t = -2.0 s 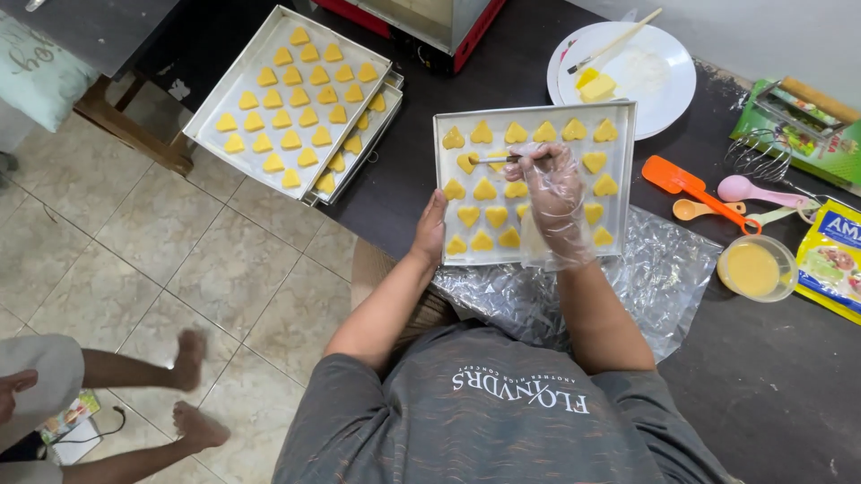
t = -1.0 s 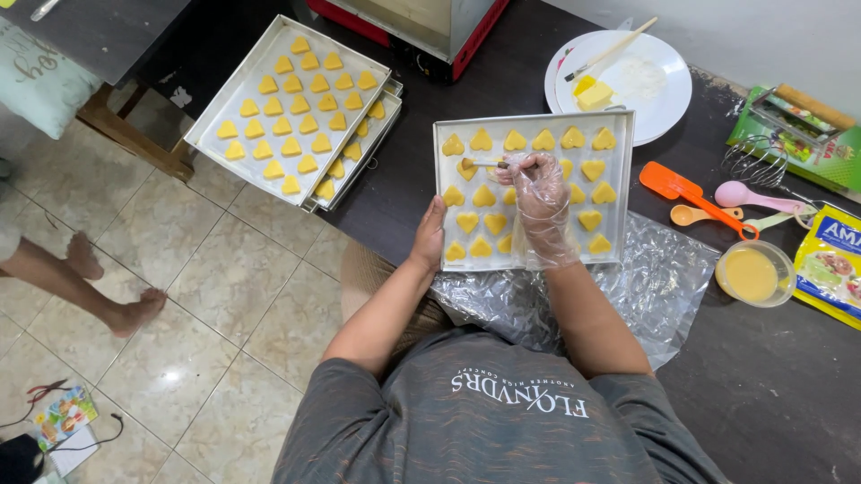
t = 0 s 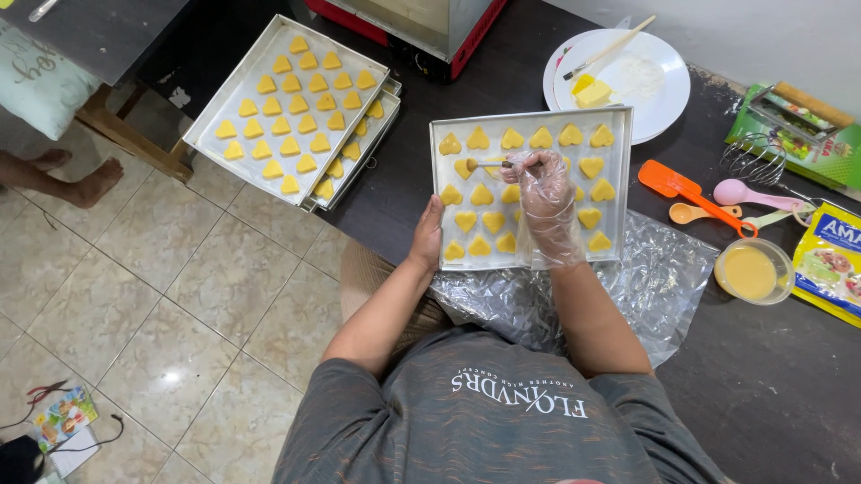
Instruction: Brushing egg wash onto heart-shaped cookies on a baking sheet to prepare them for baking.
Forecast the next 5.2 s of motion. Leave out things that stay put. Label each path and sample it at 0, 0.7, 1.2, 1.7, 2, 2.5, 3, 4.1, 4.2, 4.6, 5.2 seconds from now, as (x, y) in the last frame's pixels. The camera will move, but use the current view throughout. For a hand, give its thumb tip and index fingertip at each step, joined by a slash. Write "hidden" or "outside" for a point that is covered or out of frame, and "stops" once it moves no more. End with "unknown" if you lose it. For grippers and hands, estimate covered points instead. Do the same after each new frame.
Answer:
small egg wash brush with metal ferrule: (503, 164) (499, 171) (543, 147) (834, 140) outside (829, 268) (821, 274) (824, 277) (828, 276) stops
right hand: (520, 165)/(533, 165) (513, 170)/(524, 169) (561, 146)/(580, 144) outside outside outside (842, 275)/(851, 265) (837, 273)/(840, 268) (842, 272)/(847, 270) (851, 274)/outside (844, 275)/(853, 287)

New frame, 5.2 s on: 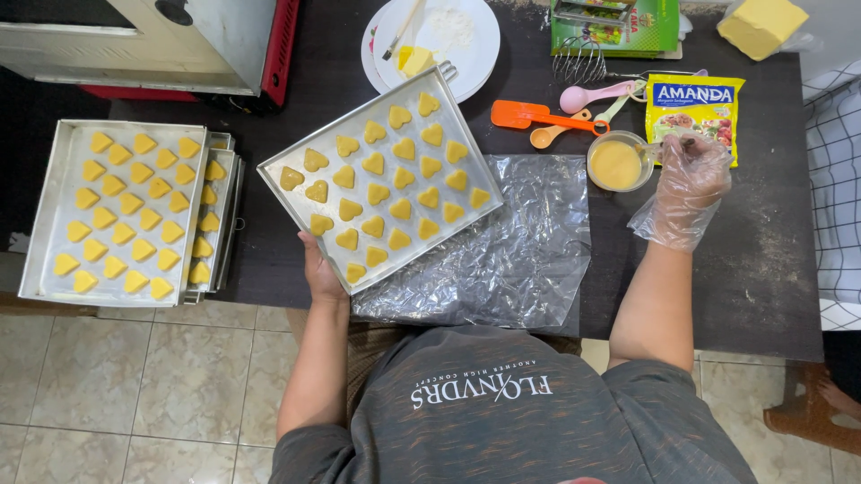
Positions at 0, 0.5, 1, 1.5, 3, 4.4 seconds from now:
small egg wash brush with metal ferrule: (666, 147) (684, 144) (688, 141) (680, 145) (670, 91) (372, 167)
right hand: (673, 136)/(684, 143) (688, 133)/(703, 142) (704, 135)/(716, 136) (692, 141)/(711, 123) (713, 93)/(705, 85) (388, 161)/(401, 156)

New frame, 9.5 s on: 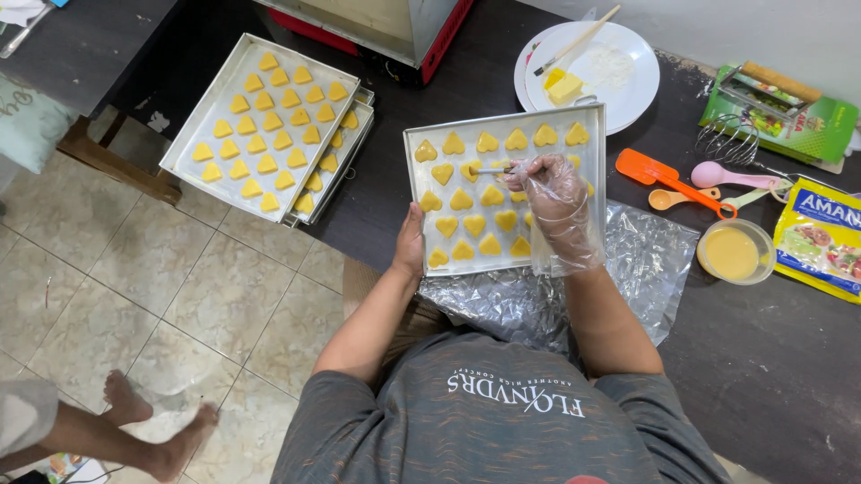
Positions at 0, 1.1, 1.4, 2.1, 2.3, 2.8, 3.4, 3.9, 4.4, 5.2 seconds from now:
small egg wash brush with metal ferrule: (506, 169) (839, 131) outside (820, 242) (815, 245) (821, 250) (809, 249) (803, 252) stops
right hand: (521, 174)/(533, 176) outside outside (852, 247)/outside (841, 249)/outside (849, 248)/outside (837, 246)/(853, 255) (819, 253)/(831, 242) (827, 253)/(833, 238) (825, 246)/(835, 253)

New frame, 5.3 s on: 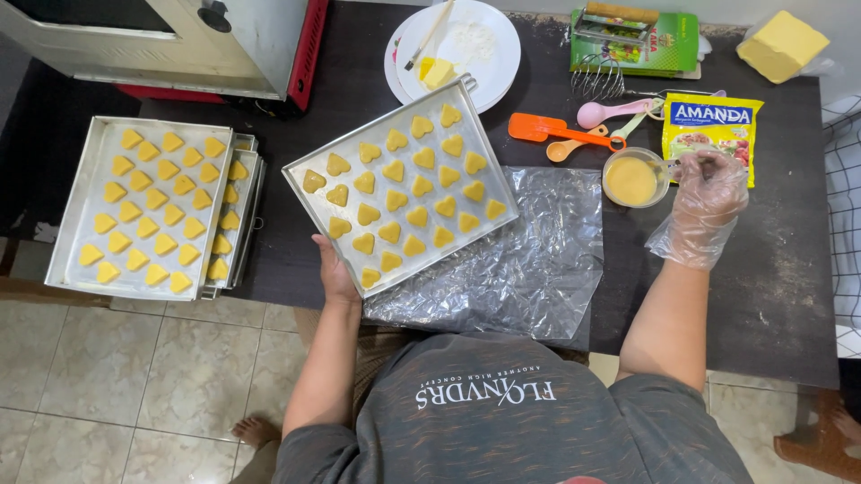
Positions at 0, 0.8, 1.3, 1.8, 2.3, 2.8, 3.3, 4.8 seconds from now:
small egg wash brush with metal ferrule: (679, 165) (678, 164) (680, 160) (684, 162) (690, 163) (711, 154) (655, 71) (420, 162)
right hand: (689, 152)/(703, 157) (689, 154)/(702, 160) (693, 156)/(703, 146) (698, 160)/(704, 141) (710, 165)/(716, 140) (748, 156)/(741, 147) (721, 88)/(703, 70) (433, 159)/(440, 154)

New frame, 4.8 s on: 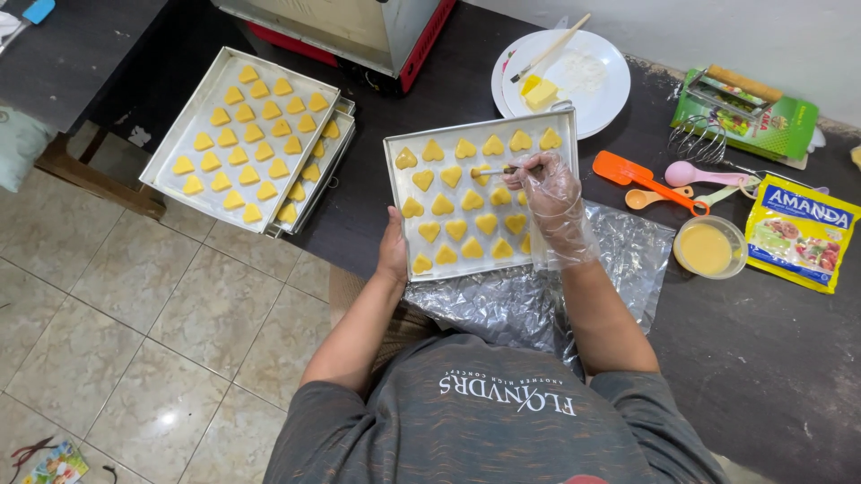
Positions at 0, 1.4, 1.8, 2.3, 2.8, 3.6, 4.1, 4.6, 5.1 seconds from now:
small egg wash brush with metal ferrule: (506, 169) (518, 168) (514, 175) (525, 168) (522, 168) (514, 166) (518, 169) (515, 174) (740, 123)
right hand: (519, 170)/(529, 167) (535, 166)/(540, 165) (528, 172)/(533, 168) (543, 165)/(546, 163) (539, 165)/(546, 162) (533, 165)/(542, 166) (536, 165)/(546, 162) (528, 173)/(538, 168) (770, 138)/(792, 136)

